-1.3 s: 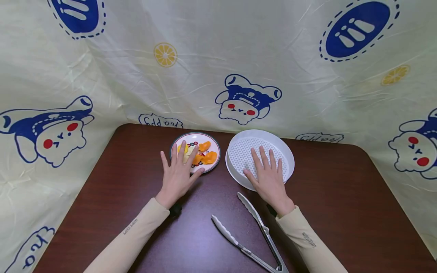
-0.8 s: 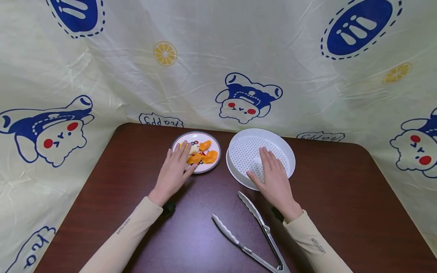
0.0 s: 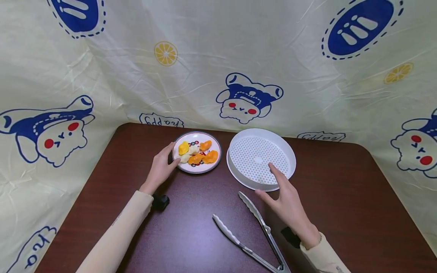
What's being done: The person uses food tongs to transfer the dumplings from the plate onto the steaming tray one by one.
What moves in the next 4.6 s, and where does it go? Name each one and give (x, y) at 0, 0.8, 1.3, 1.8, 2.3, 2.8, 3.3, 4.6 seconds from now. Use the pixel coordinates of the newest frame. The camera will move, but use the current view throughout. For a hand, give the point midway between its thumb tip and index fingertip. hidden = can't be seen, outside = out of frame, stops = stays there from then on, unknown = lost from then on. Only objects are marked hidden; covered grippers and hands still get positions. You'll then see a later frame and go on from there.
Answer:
metal tongs with white tips: (255, 237) (255, 237) (255, 237) (255, 237) (256, 238) (256, 238) (254, 236) (248, 173)
right hand: (270, 176) (271, 202) (269, 217) (269, 229) (264, 234) (263, 234) (262, 229) (250, 171)

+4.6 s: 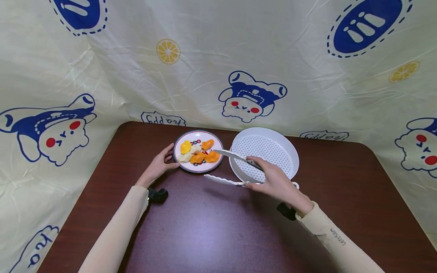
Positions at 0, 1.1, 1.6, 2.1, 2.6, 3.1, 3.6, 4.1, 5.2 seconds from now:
metal tongs with white tips: (251, 173) (233, 155) (230, 154) (228, 154) (233, 150) (249, 144) (273, 145) (291, 149) (298, 150)
orange dumpling: (198, 158) (198, 158) (198, 157) (198, 157) (201, 151) (216, 145) (238, 142) (257, 142) (262, 145)
right hand: (253, 170) (236, 153) (232, 151) (231, 152) (238, 148) (253, 144) (276, 144) (295, 147) (299, 147)

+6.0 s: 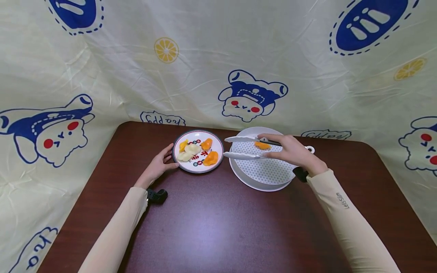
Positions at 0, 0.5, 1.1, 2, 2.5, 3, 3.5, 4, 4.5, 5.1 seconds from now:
metal tongs with white tips: (265, 148) (246, 153) (242, 152) (239, 149) (257, 144) (284, 144) (306, 150) (313, 152) (317, 151) (299, 147)
orange dumpling: (212, 159) (212, 159) (211, 158) (211, 152) (227, 145) (253, 142) (274, 147) (280, 150) (281, 152) (284, 158)
right hand: (267, 146) (248, 151) (244, 150) (243, 146) (260, 141) (287, 141) (306, 148) (313, 149) (316, 149) (302, 145)

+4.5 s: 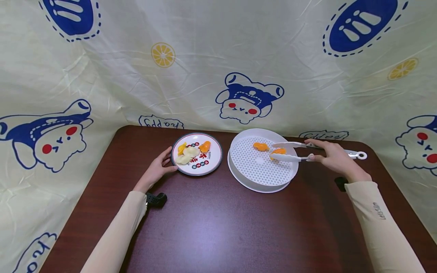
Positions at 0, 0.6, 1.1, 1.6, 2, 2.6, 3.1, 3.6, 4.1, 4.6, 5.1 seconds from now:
metal tongs with white tips: (314, 152) (297, 148) (269, 146) (244, 145) (235, 144) (231, 142) (234, 140) (241, 139) (260, 138) (276, 140) (278, 145)
orange dumpling: (205, 147) (205, 147) (205, 147) (205, 147) (205, 147) (205, 147) (206, 143) (213, 141) (231, 139) (245, 139) (248, 143)
right hand: (313, 149) (299, 145) (272, 143) (249, 142) (238, 139) (234, 138) (237, 136) (245, 136) (264, 135) (278, 137) (280, 141)

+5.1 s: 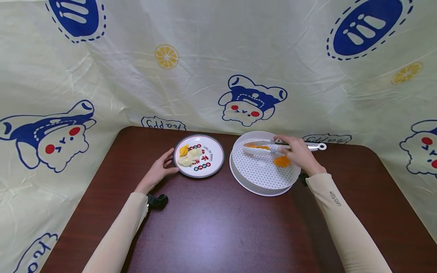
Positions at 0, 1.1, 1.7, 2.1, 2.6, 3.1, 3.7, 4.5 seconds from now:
metal tongs with white tips: (281, 148) (273, 146) (243, 146) (230, 147) (222, 147) (234, 143) (273, 144) (300, 157)
orange dumpling: (251, 145) (247, 154) stops
white dumpling: (195, 154) (195, 154) (195, 154) (195, 154) (193, 154) (202, 149) (235, 145) (261, 156)
right hand: (283, 144) (276, 142) (247, 142) (233, 143) (227, 144) (238, 140) (275, 142) (301, 155)

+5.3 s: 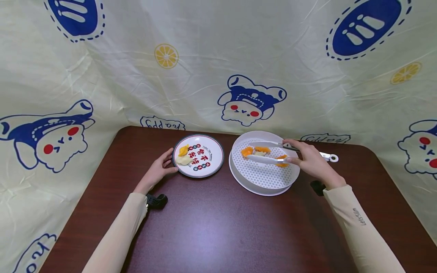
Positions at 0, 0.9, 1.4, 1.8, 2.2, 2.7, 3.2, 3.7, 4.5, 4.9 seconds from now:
metal tongs with white tips: (288, 152) (242, 152) (224, 153) (218, 154) (216, 154) (221, 153) (234, 152) (259, 150) (307, 164) (317, 166)
white dumpling: (184, 160) (184, 160) (184, 160) (184, 160) (184, 160) (188, 160) (199, 156) (221, 152) (264, 159) (262, 165)
right hand: (291, 150) (246, 148) (226, 150) (221, 150) (221, 151) (226, 149) (239, 148) (262, 147) (307, 160) (316, 163)

